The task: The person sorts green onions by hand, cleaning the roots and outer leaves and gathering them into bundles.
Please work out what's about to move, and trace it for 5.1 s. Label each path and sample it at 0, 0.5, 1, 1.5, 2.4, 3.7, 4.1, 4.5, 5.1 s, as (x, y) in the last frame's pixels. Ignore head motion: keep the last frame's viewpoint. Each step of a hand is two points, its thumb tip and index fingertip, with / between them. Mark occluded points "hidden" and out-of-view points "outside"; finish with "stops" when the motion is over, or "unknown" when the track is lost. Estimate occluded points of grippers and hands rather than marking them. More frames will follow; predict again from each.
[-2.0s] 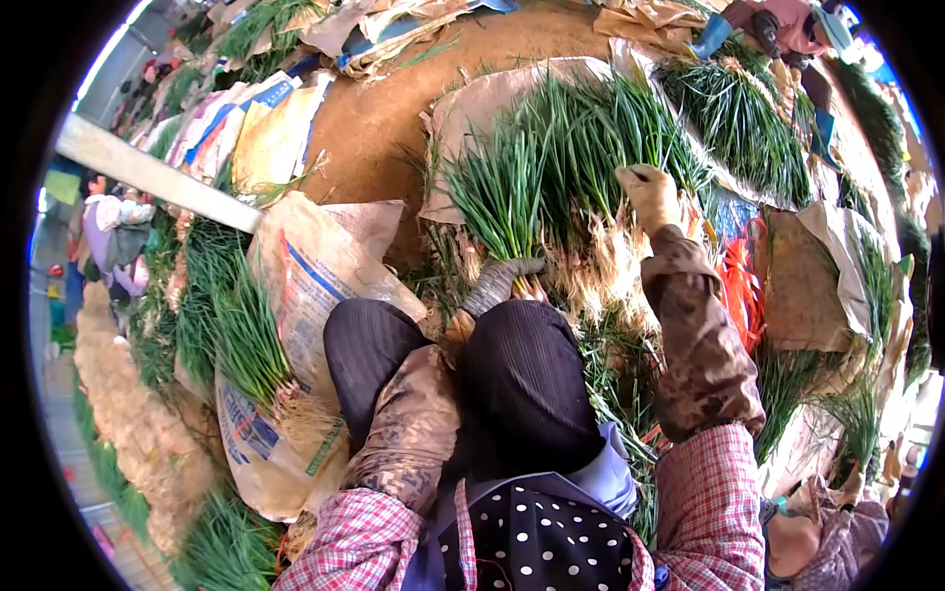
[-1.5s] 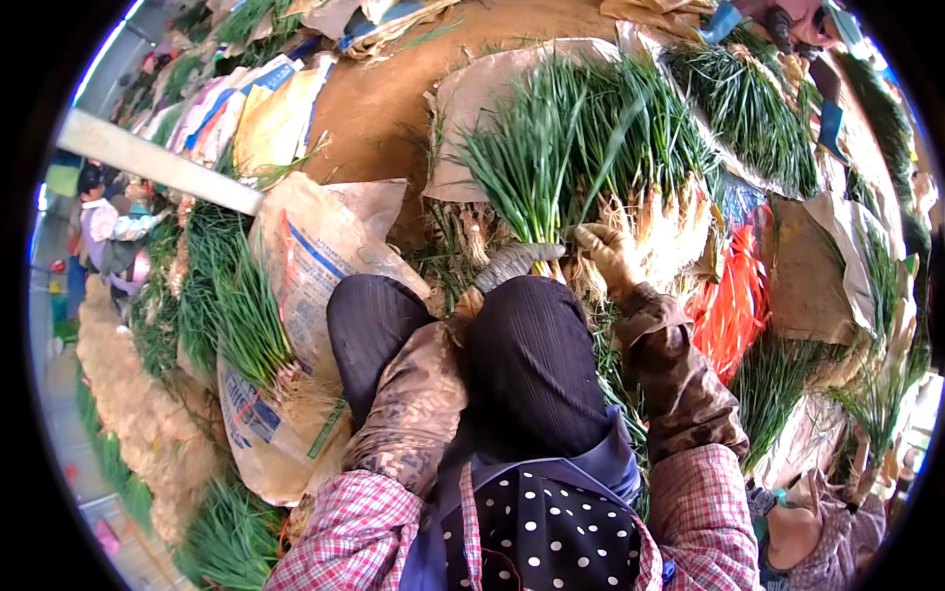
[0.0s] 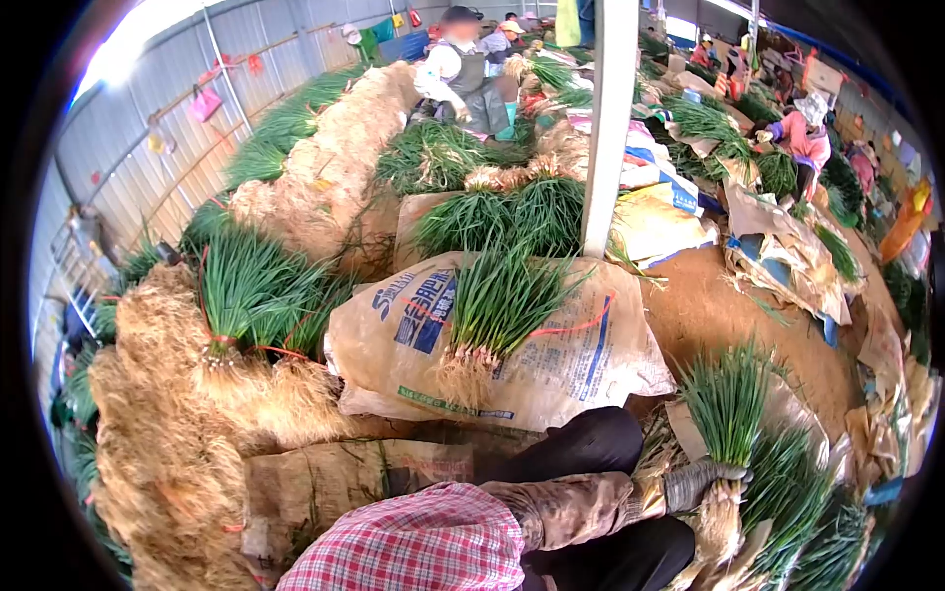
bunch of green onions: (728, 428) (698, 412) (676, 339) (709, 398) (656, 273) (516, 299) (511, 305) stops
left hand: (740, 475)/(747, 479) (727, 456)/(737, 464) (696, 399)/(713, 413) (723, 436)/(730, 433) (650, 372)/(660, 344) (506, 358)/(487, 321) (637, 393)/(642, 350) (737, 483)/(759, 445) (725, 504)/(724, 498)
right hand: (736, 541)/(772, 530) (719, 493)/(755, 464) (738, 583)/(768, 564) (709, 561)/(744, 543) (716, 489)/(753, 470) (716, 501)/(732, 483) (748, 509)/(768, 492) (684, 536)/(697, 526) (635, 557)/(645, 551)

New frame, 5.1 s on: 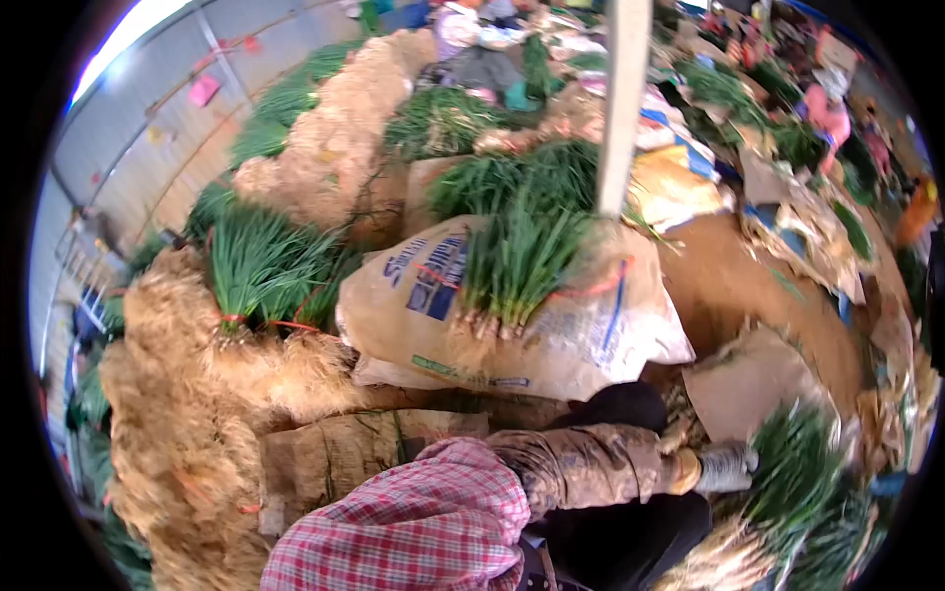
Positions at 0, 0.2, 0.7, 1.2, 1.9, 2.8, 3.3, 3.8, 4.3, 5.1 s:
bunch of green onions: hidden hidden hidden hidden hidden hidden (763, 452) (721, 459) (722, 460) (737, 484)
left hand: (742, 482)/(741, 475) (738, 479)/(743, 474) (748, 489)/(753, 475) (735, 496)/(731, 497) (733, 512)/(732, 508) (736, 507)/(729, 505) (749, 481)/(746, 492) (707, 485)/(702, 486) (696, 481)/(694, 476) (705, 508)/(698, 501)
right hand: (648, 530)/(659, 524) (603, 556)/(613, 553) (622, 567)/(628, 569) (745, 476)/(750, 471) (738, 483)/(744, 478) (729, 486)/(735, 482) (696, 535)/(703, 532) (632, 560)/(631, 558) (691, 488)/(687, 487) (703, 518)/(708, 526)

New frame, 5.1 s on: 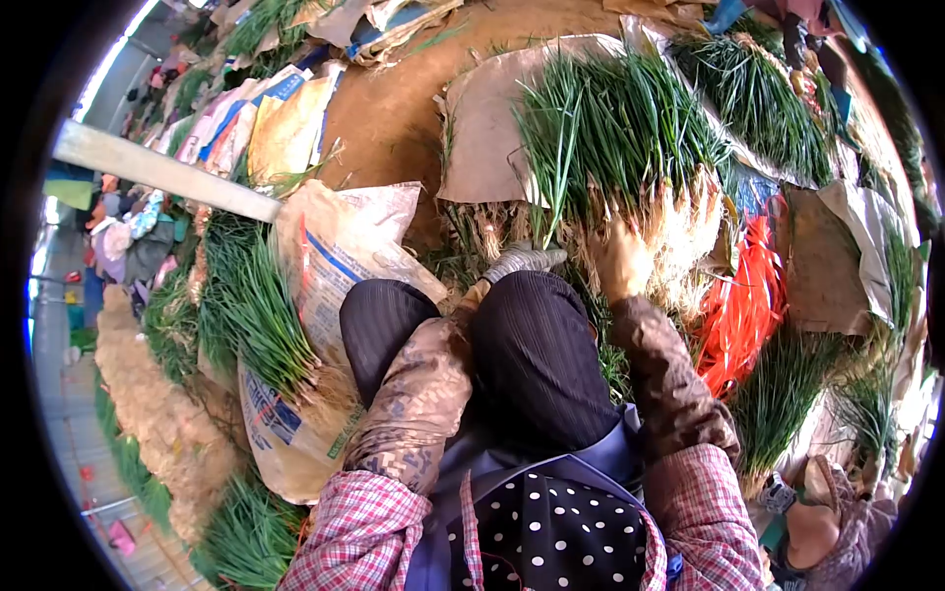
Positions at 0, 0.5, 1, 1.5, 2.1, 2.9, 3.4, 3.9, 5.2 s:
bunch of green onions: (555, 199) (549, 201) (548, 200) (523, 178) (532, 197) (539, 200) (539, 207) (541, 195) (559, 206)
left hand: (561, 251)/(552, 254) (571, 250)/(561, 257) (561, 251)/(531, 245) (541, 219)/(543, 228) (561, 233)/(566, 242) (576, 250)/(568, 246) (581, 253)/(577, 248) (563, 251)/(558, 249) (573, 257)/(566, 261)
right hand: (592, 243)/(608, 238) (568, 261)/(568, 265) (572, 258)/(569, 259) (588, 273)/(590, 268) (598, 180)/(613, 180) (597, 196)/(605, 197) (590, 238)/(584, 239) (580, 285)/(584, 286) (573, 233)/(576, 233)

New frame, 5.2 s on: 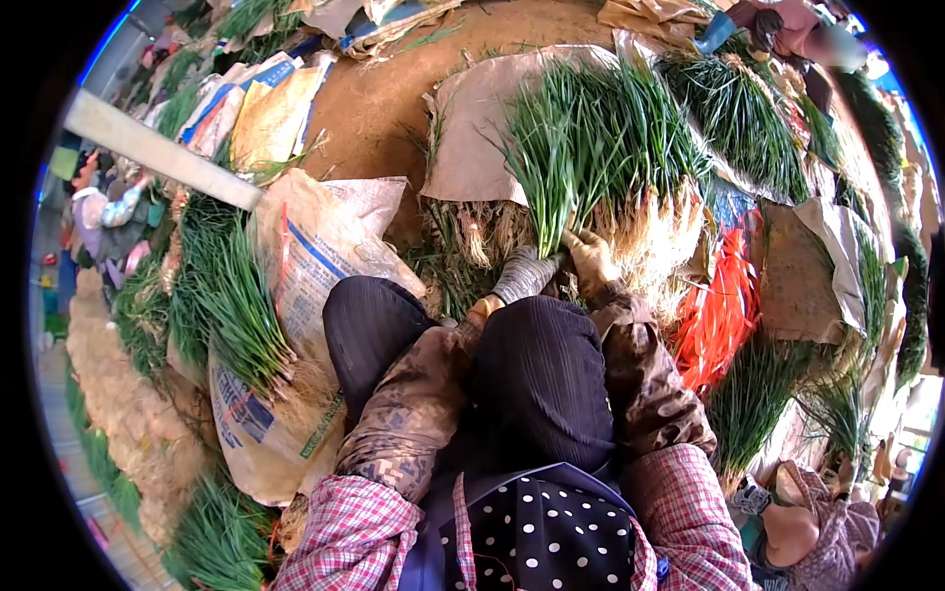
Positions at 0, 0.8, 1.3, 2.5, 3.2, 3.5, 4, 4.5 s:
bunch of green onions: (549, 207) (545, 204) (539, 196) (492, 201) (514, 215) (515, 215) (490, 192) (496, 214)
left hand: (562, 257)/(554, 261) (561, 260)/(554, 263) (554, 246)/(538, 254) (523, 239)/(518, 242) (541, 249)/(539, 254) (536, 259)/(525, 261) (524, 231)/(519, 229) (527, 256)/(522, 253)
right hand: (561, 234)/(562, 235) (576, 219)/(580, 224) (571, 277)/(571, 285) (533, 292)/(540, 291) (539, 292)/(542, 291) (540, 242)/(544, 243) (534, 315)/(542, 319) (550, 264)/(556, 265)

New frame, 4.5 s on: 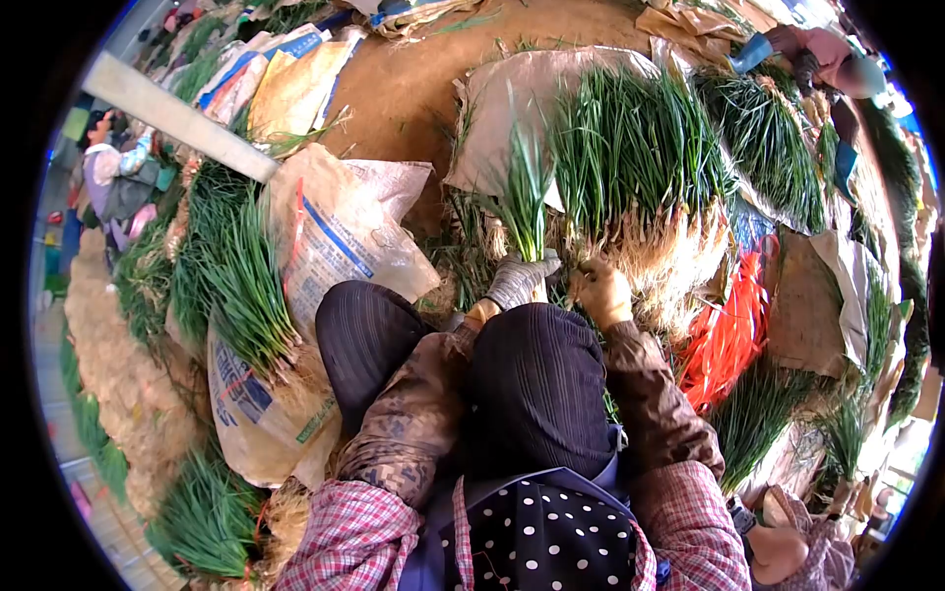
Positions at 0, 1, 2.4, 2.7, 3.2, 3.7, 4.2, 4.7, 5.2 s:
left hand: (555, 261)/(550, 257) (550, 265)/(540, 260) (554, 264)/(544, 273) (552, 260)/(543, 267) (543, 261)/(531, 268) (542, 261)/(537, 264) (546, 272)/(543, 273) (540, 256)/(532, 257) (537, 276)/(523, 269)
right hand: (576, 271)/(581, 272) (554, 258)/(554, 249) (582, 263)/(590, 261) (577, 255)/(581, 255) (552, 250)/(551, 252) (568, 234)/(577, 242) (559, 252)/(548, 261) (553, 287)/(561, 264) (543, 263)/(541, 257)

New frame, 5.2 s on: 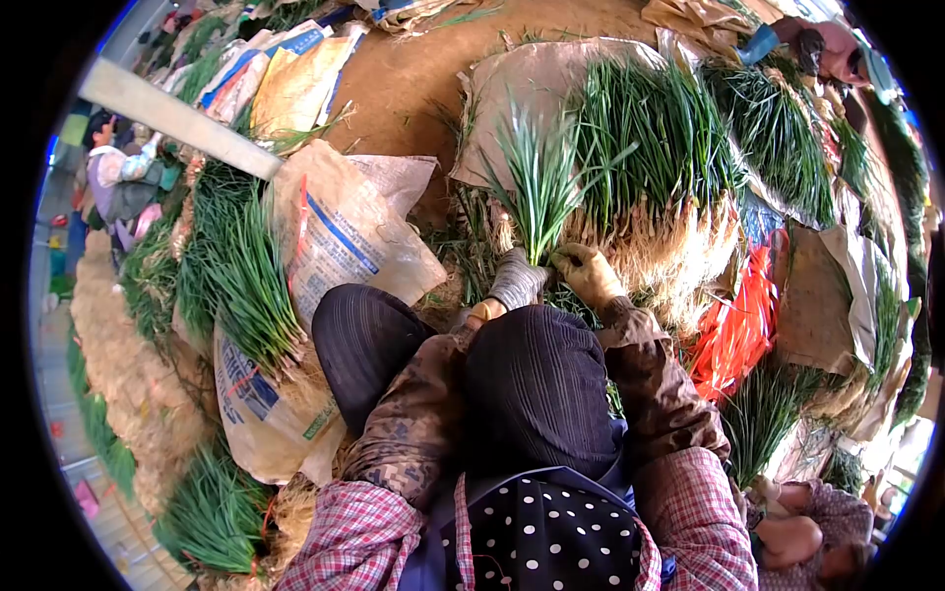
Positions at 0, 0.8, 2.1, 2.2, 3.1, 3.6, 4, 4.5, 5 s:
bunch of green onions: (536, 211) (539, 216) (539, 206) (536, 206) (544, 209) (544, 214) (541, 212) (507, 192) (529, 201)
left hand: (545, 271)/(530, 264) (564, 269)/(550, 266) (562, 253)/(557, 251) (557, 253)/(552, 250) (553, 267)/(540, 263) (556, 263)/(552, 263) (560, 265)/(549, 267) (550, 230)/(547, 228) (567, 252)/(561, 246)
right hand: (550, 258)/(548, 251) (594, 268)/(609, 246) (595, 244)/(597, 245) (611, 257)/(615, 257) (564, 247)/(564, 250) (567, 253)/(562, 252) (575, 338)/(581, 320) (606, 406)/(609, 404) (590, 248)/(603, 256)

